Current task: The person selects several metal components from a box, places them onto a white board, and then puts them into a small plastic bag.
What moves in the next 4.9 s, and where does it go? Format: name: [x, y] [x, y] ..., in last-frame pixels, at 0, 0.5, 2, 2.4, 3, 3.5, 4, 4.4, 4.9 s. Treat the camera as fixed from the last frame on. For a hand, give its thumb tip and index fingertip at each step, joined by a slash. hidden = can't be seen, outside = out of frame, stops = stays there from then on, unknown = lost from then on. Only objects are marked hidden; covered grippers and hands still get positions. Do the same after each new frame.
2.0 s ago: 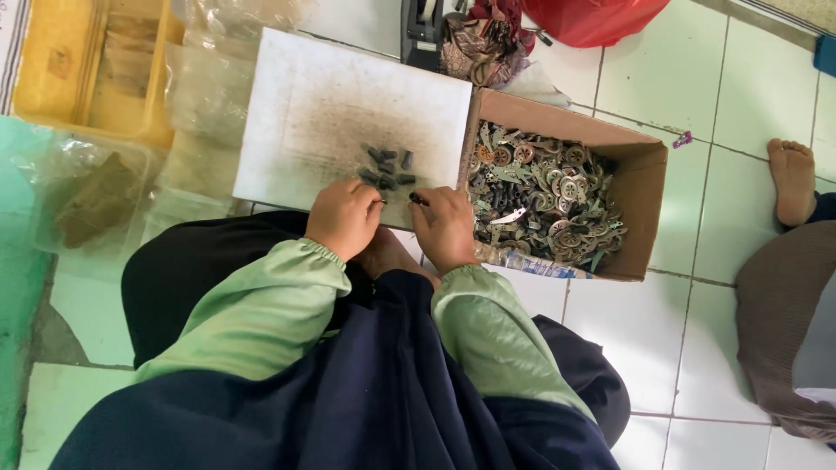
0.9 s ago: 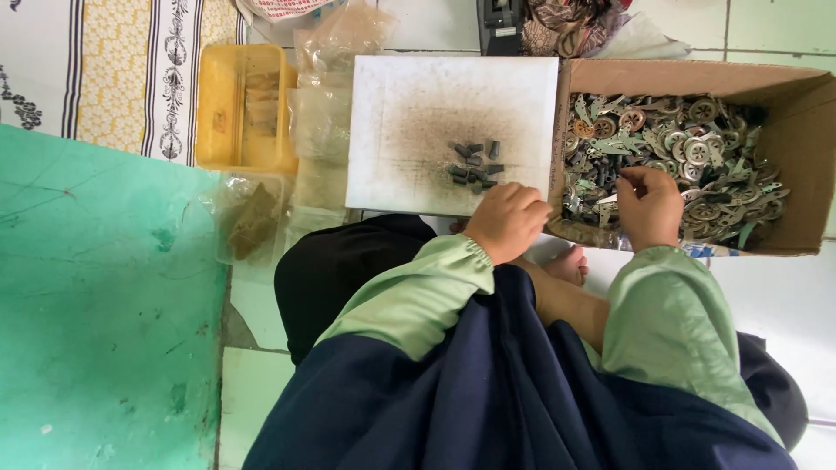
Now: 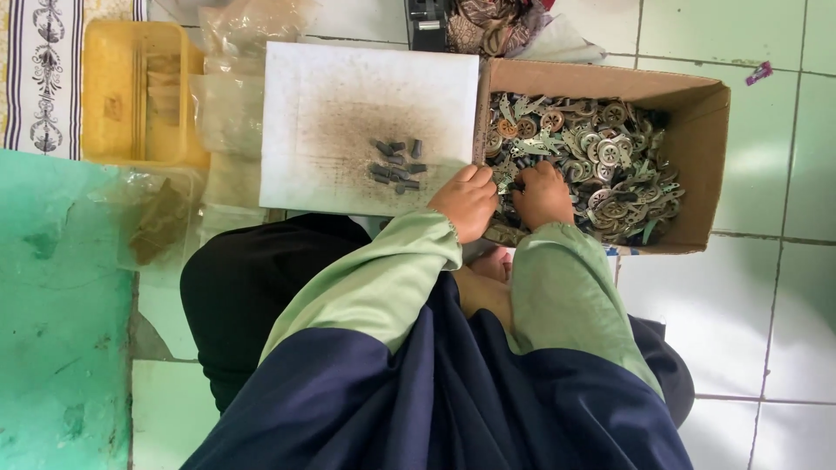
left hand: [505, 191]/[487, 199] [423, 214]/[438, 191] [382, 164]/[383, 155] [377, 163]/[377, 152] [376, 158]/[376, 150] [315, 220]/[313, 202] [189, 152]/[196, 148] [207, 146]/[222, 150] [165, 163]/[197, 165]
right hand: [519, 192]/[522, 182] [466, 185]/[468, 173] [428, 184]/[430, 165] [421, 186]/[424, 164] [419, 187]/[424, 167] [422, 182]/[425, 164] [255, 153]/[244, 139] [229, 105]/[233, 75] [232, 163]/[222, 157]

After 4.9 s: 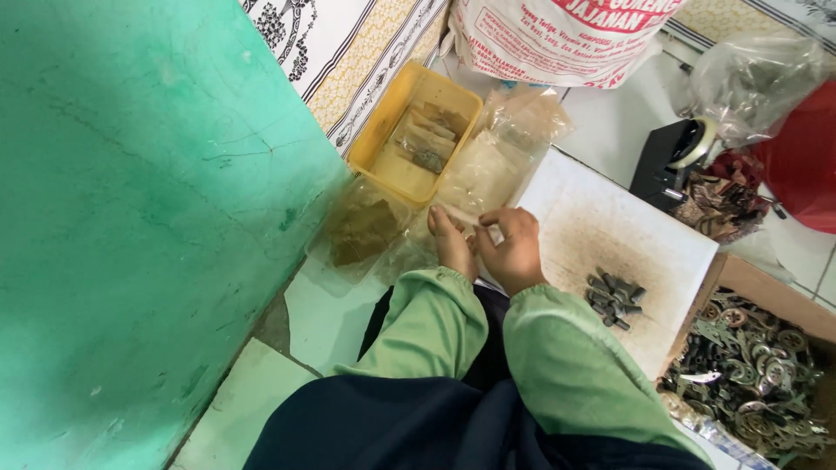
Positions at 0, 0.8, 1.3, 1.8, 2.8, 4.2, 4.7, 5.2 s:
small clear plastic bag: [465, 225] [518, 374] [635, 431] [629, 421] [664, 359] [689, 300] [669, 287] [683, 294]
left hand: [430, 204]/[431, 209] [497, 276]/[491, 246] [617, 419]/[645, 387] [594, 393]/[583, 388] [632, 337]/[670, 343] [647, 273]/[711, 252] [632, 268]/[678, 252] [650, 267]/[697, 251]
right hand: [480, 229]/[482, 225] [550, 458]/[562, 433] [688, 445]/[706, 458] [743, 439]/[760, 456] [717, 361]/[740, 342] [692, 311]/[690, 300] [653, 313]/[656, 298] [752, 290]/[769, 278]

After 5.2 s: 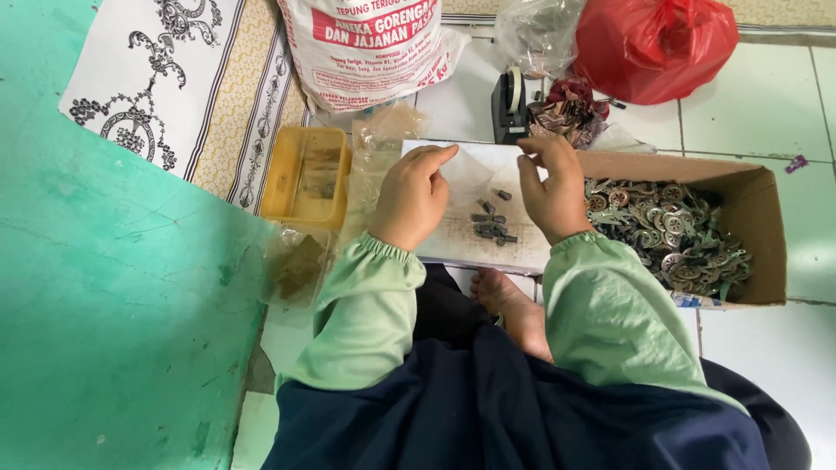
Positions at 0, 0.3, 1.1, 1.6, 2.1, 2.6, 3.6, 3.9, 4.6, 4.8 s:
small clear plastic bag: [465, 178] [470, 173] [466, 183] [462, 184] [468, 191] [469, 194] [464, 193] [470, 196] [469, 191] [463, 194]
small dark metal piece: hidden hidden hidden [511, 238] [504, 241] [506, 205] hidden hidden hidden hidden
small dark metal piece: hidden hidden hidden hidden hidden hidden [509, 228] [508, 183] hidden hidden
left hand: [434, 171]/[454, 146] [438, 169]/[456, 141] [438, 177]/[455, 152] [432, 179]/[446, 150] [439, 194]/[453, 168] stops
right hand: [523, 156]/[521, 142] [516, 196]/[509, 178] [487, 171]/[483, 160] [512, 249]/[519, 235] [498, 248]/[510, 240] [505, 203]/[507, 200] [503, 237]/[513, 233] [508, 183]/[516, 184] [490, 239]/[502, 225] [491, 237]/[500, 231]

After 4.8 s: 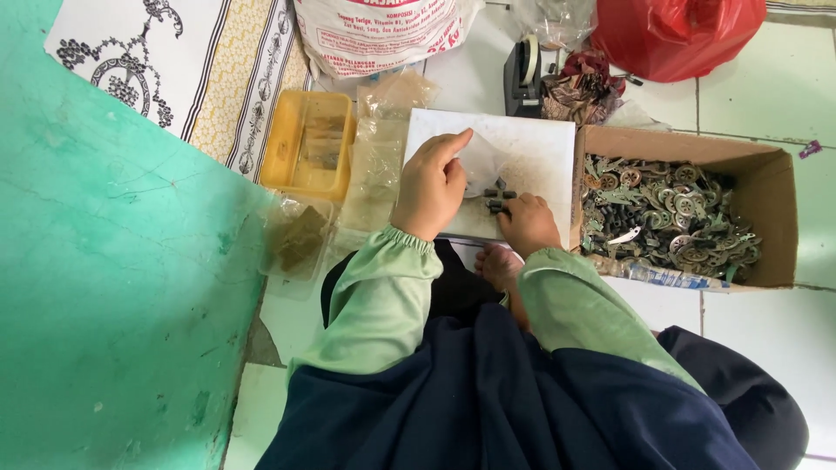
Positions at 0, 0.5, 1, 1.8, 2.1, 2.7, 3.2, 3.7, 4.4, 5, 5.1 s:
small clear plastic bag: [479, 164] [479, 167] [488, 163] [488, 169] [485, 153] [478, 172] [482, 174] [481, 180] stops
small dark metal piece: [504, 210] [519, 184] hidden hidden hidden hidden hidden hidden hidden hidden hidden
left hand: [452, 160]/[468, 130] [450, 162]/[464, 131] [452, 153]/[472, 120] [457, 160]/[474, 132] [446, 149]/[466, 115] [443, 166]/[467, 165] [446, 164]/[468, 140] [445, 173]/[469, 147] [456, 170]/[476, 142] [444, 179]/[462, 149] [441, 179]/[458, 149]
right hand: [499, 214]/[508, 208] [514, 199]/[521, 195] [529, 141]/[529, 133] [530, 146]/[534, 133] [541, 146]/[541, 136] [509, 200]/[513, 192] [526, 155]/[525, 142] [512, 190]/[508, 181] [499, 164]/[502, 142] [496, 200]/[500, 191] [499, 200]/[506, 191]

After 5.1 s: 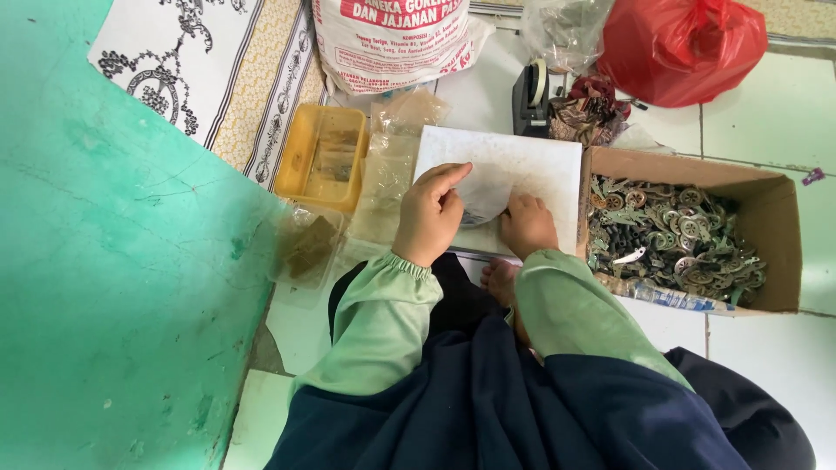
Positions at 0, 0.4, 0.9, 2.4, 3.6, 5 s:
small clear plastic bag: [485, 196] [491, 194] [499, 191] [525, 226] [520, 236] [518, 215]
left hand: [451, 193]/[468, 164] [462, 187]/[479, 160] [466, 179]/[496, 156] [524, 213]/[529, 210] [509, 179]/[508, 172] [513, 240]/[520, 204]
right hand: [505, 216]/[512, 208] [515, 170]/[515, 154] [521, 186]/[519, 182] [551, 218]/[550, 205] [552, 189]/[552, 179] [525, 220]/[525, 201]

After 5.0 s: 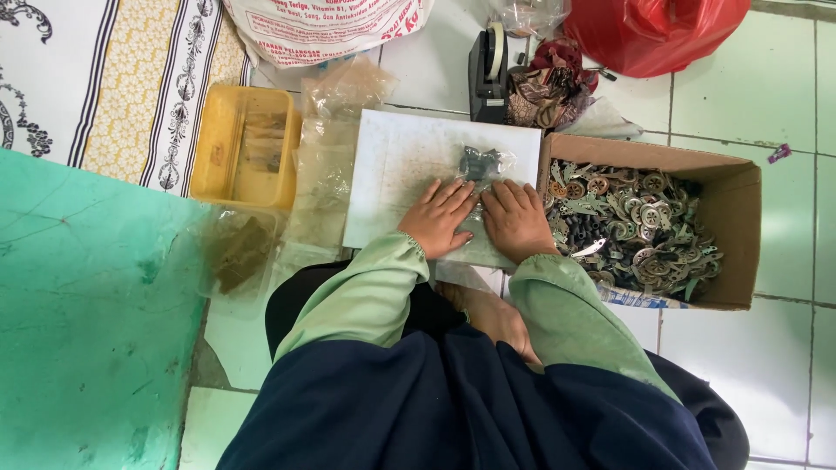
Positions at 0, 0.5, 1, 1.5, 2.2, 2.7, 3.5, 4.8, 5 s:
left hand: [471, 236]/[478, 196] [464, 244]/[470, 208] [435, 259]/[442, 247] [441, 254]/[438, 251] [443, 243]/[445, 237] [444, 244]/[447, 214] [459, 244]/[454, 245] [452, 249]/[451, 249] [456, 249]/[451, 255]
right hand: [485, 214]/[484, 193] [478, 255]/[477, 226] [501, 270]/[482, 253] [489, 271]/[482, 255] [501, 255]/[502, 242] [492, 243]/[508, 235] [484, 258]/[490, 239] [490, 258]/[497, 248] [489, 256]/[495, 252]

